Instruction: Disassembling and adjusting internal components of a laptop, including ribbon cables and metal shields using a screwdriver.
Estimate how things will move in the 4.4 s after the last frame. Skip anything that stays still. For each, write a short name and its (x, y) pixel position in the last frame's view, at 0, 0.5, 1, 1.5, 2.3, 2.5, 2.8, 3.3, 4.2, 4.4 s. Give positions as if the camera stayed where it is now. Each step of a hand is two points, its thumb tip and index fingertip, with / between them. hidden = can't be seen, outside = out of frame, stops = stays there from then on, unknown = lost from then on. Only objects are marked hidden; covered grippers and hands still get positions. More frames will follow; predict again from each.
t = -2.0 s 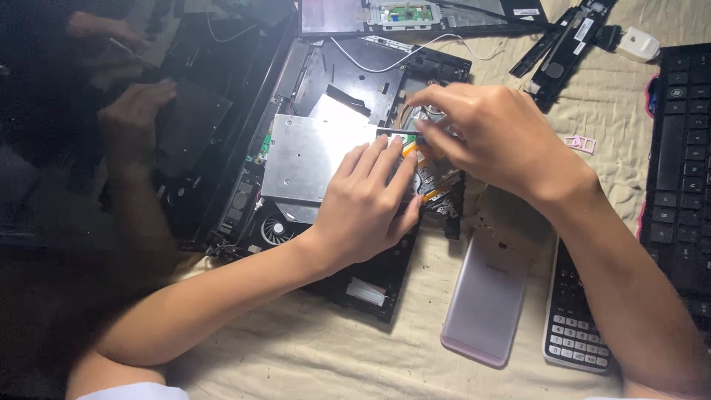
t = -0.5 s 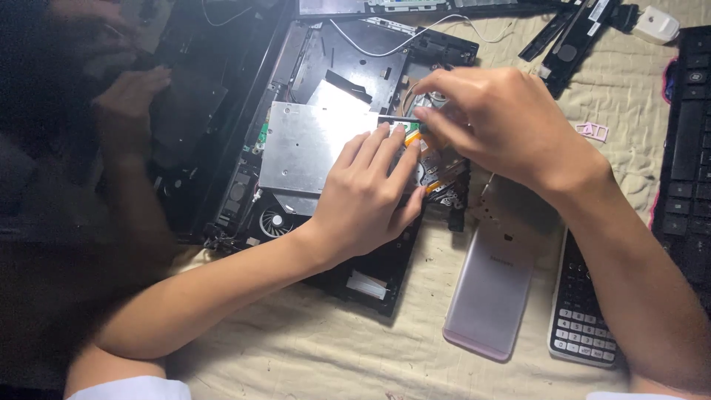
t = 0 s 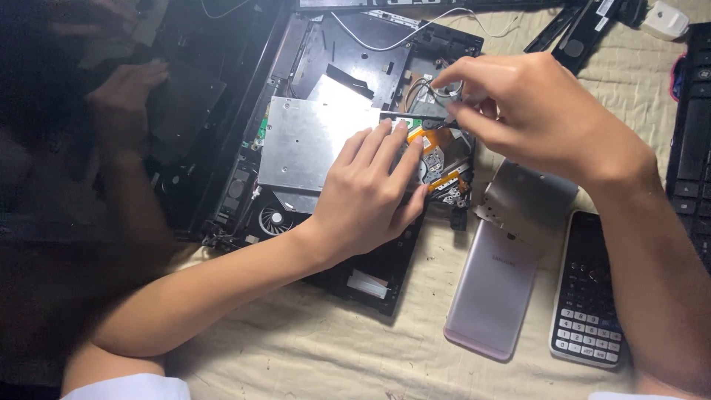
small silver screwdriver: (464, 104) (459, 98) (453, 95) (465, 102) (457, 107) (456, 109) (454, 95) (455, 96) (457, 102) (458, 106)
right hand: (454, 110)/(438, 87) (444, 102)/(454, 99) (445, 99)/(451, 98) (451, 110)/(431, 81) (448, 115)/(422, 90) (450, 117)/(431, 94) (442, 105)/(438, 85) (439, 104)/(436, 86) (438, 113)/(431, 95) (452, 116)/(426, 90)

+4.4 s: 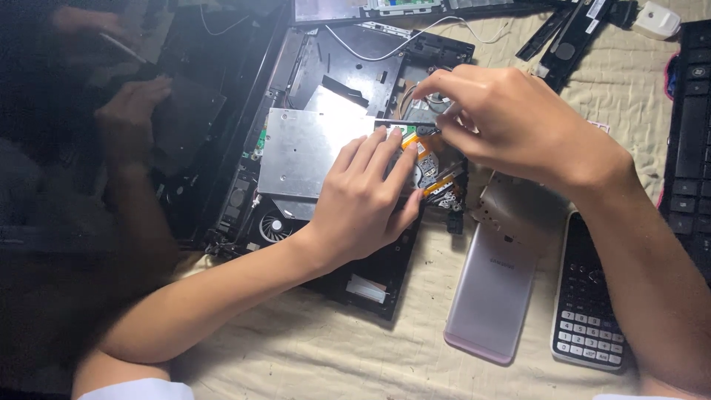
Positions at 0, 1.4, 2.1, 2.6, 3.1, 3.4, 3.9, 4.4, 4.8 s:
small silver screwdriver: (449, 112) (452, 105) (456, 110) (455, 109) (451, 100) (453, 98) (460, 107) (459, 110) (459, 114)
right hand: (444, 121)/(417, 98) (444, 113)/(433, 92) (448, 118)/(420, 88) (447, 116)/(421, 82) (444, 115)/(426, 89) (440, 111)/(434, 95) (438, 116)/(424, 88) (448, 119)/(415, 76) (445, 113)/(412, 83)

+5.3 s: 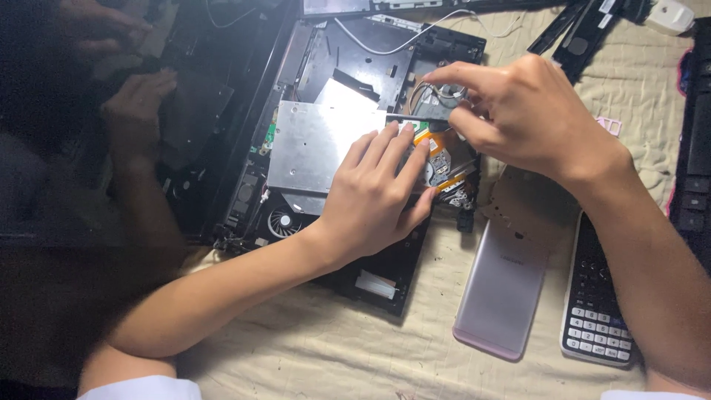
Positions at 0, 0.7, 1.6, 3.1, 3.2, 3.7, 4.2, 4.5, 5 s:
small silver screwdriver: (471, 107) (467, 101) (469, 101) (467, 104) (467, 104) (463, 94) (464, 97) (469, 100) (461, 100)
right hand: (461, 107)/(426, 76) (451, 110)/(429, 76) (455, 110)/(436, 86) (450, 111)/(423, 74) (455, 113)/(423, 67) (449, 100)/(448, 89) (448, 106)/(434, 73) (453, 108)/(430, 68) (447, 107)/(434, 87)

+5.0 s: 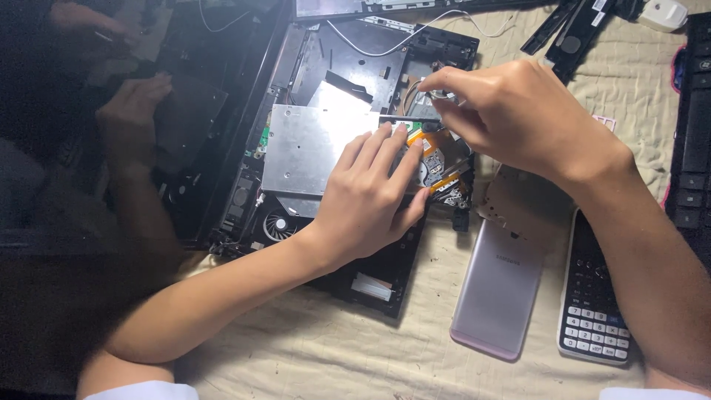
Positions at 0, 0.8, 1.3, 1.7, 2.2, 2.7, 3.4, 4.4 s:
small silver screwdriver: (455, 101) (460, 107) (454, 110) (453, 107) (445, 114) stops
right hand: (441, 108)/(428, 88) (447, 113)/(417, 82) (435, 125)/(413, 98) (437, 108)/(419, 85) (424, 111)/(423, 102) (435, 123)/(409, 97) (418, 111)/(409, 91) (429, 121)/(409, 93)

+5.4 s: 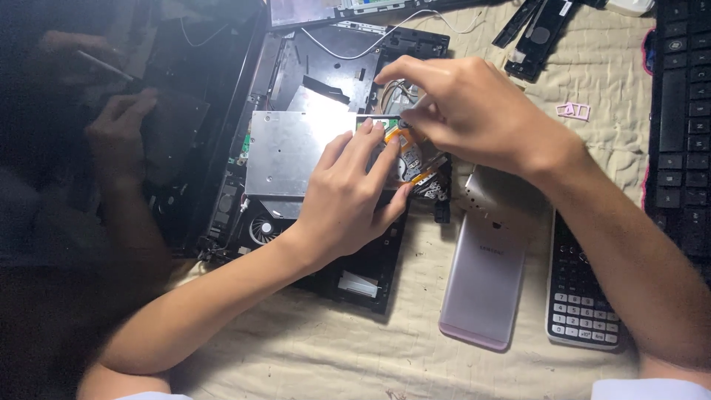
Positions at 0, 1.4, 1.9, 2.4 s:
small silver screwdriver: (421, 103) (414, 107) (417, 106) (488, 8)
right hand: (412, 118)/(381, 85) (398, 111)/(382, 83) (399, 113)/(383, 88) (467, 43)/(460, 59)

